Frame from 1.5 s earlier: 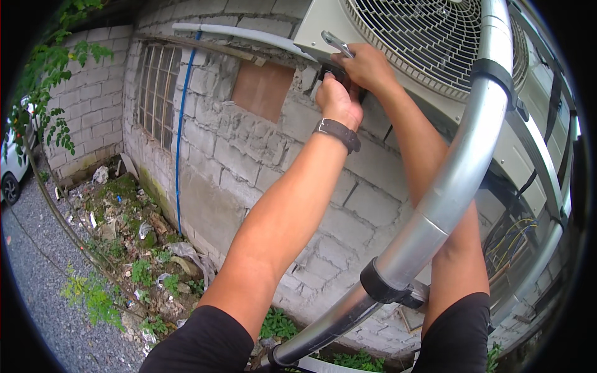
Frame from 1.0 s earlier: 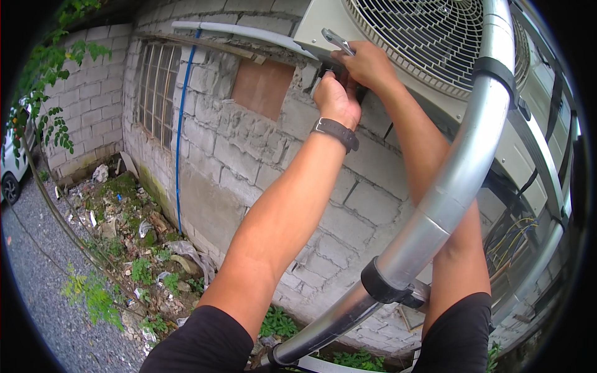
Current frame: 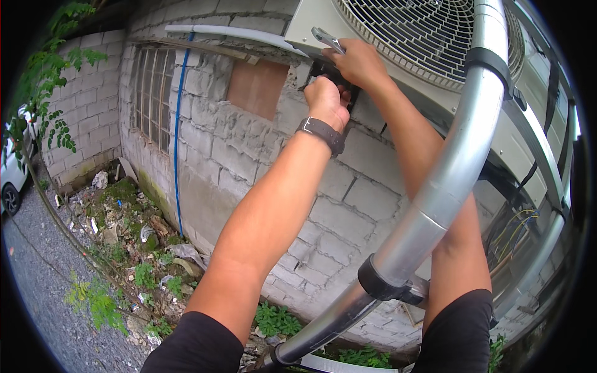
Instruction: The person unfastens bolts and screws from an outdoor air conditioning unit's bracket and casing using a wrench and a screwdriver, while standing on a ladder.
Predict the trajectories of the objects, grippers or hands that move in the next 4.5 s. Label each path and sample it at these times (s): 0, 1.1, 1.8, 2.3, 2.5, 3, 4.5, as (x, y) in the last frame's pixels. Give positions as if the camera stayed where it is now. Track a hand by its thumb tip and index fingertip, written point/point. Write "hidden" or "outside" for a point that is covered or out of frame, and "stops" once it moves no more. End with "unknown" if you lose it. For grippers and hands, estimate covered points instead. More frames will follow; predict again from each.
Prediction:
silver adjustable wrench: (329, 41) (346, 33) (331, 36) (333, 36) (358, 49) (464, 192) outside
left hand: (326, 79)/(330, 74) (326, 64)/(341, 66) (338, 68)/(343, 80) (329, 67)/(329, 72) (315, 125)/(326, 137) (260, 306)/(272, 299) (368, 365)/(370, 359)
right hand: (328, 53)/(336, 56) (333, 51)/(339, 53) (327, 48)/(342, 52) (335, 45)/(348, 39) (355, 59)/(368, 56) (455, 197)/(460, 200) outside

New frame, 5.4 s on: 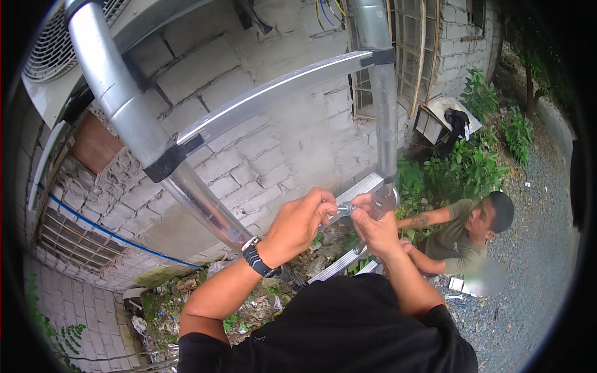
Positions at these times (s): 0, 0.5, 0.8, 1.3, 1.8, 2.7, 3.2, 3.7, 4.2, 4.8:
silver adjustable wrench: (379, 207) (384, 212) (378, 217) (377, 216) (374, 215) (383, 215) (387, 218) (389, 218) (383, 214) (396, 216)
silver bolt with washer: (343, 209) (343, 209) (339, 209) (337, 216) (338, 221) (344, 224) (349, 218) (352, 216) (351, 216) (357, 219)
left hand: (331, 205)/(331, 202) (336, 212)/(332, 204) (332, 213)/(329, 207) (332, 222)/(328, 205) (334, 226)/(331, 210) (338, 230)/(340, 216) (341, 224)/(343, 210) (345, 222)/(346, 206) (346, 222)/(347, 209) (350, 225)/(352, 211)
right hand: (354, 211)/(353, 203) (350, 213)/(350, 202) (345, 214)/(346, 205) (347, 216)/(346, 210) (349, 215)/(346, 220) (357, 221)/(354, 218) (361, 220)/(356, 214) (359, 226)/(359, 211) (356, 219)/(357, 217) (374, 215)/(371, 214)

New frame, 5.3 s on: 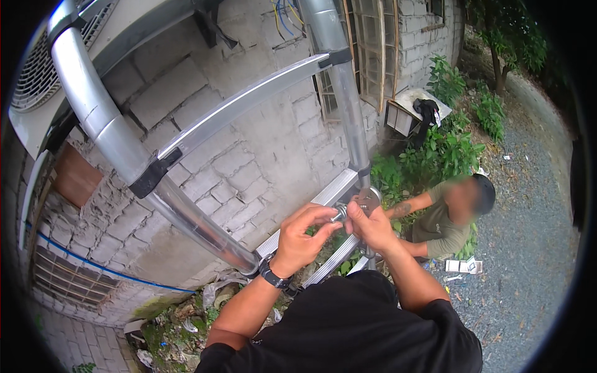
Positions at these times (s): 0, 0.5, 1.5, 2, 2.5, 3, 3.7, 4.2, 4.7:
silver adjustable wrench: (367, 204) (366, 202) (397, 228) (398, 231) hidden hidden hidden (192, 121) (213, 138)
left hand: (335, 225)/(334, 211) (336, 225)/(337, 213) (261, 342)/(250, 328) (104, 364)/(92, 366) (65, 181)/(67, 170) (43, 162)/(46, 138) (44, 143)/(49, 136) (42, 159)/(47, 144) (56, 157)/(58, 149)
right hand: (345, 212)/(343, 206) (349, 206)/(347, 215) (390, 230)/(393, 234) (391, 234)/(399, 232) (368, 173)/(375, 178) (219, 89)/(207, 85) (209, 113)/(221, 99) (198, 124)/(213, 114) (215, 140)/(231, 134)

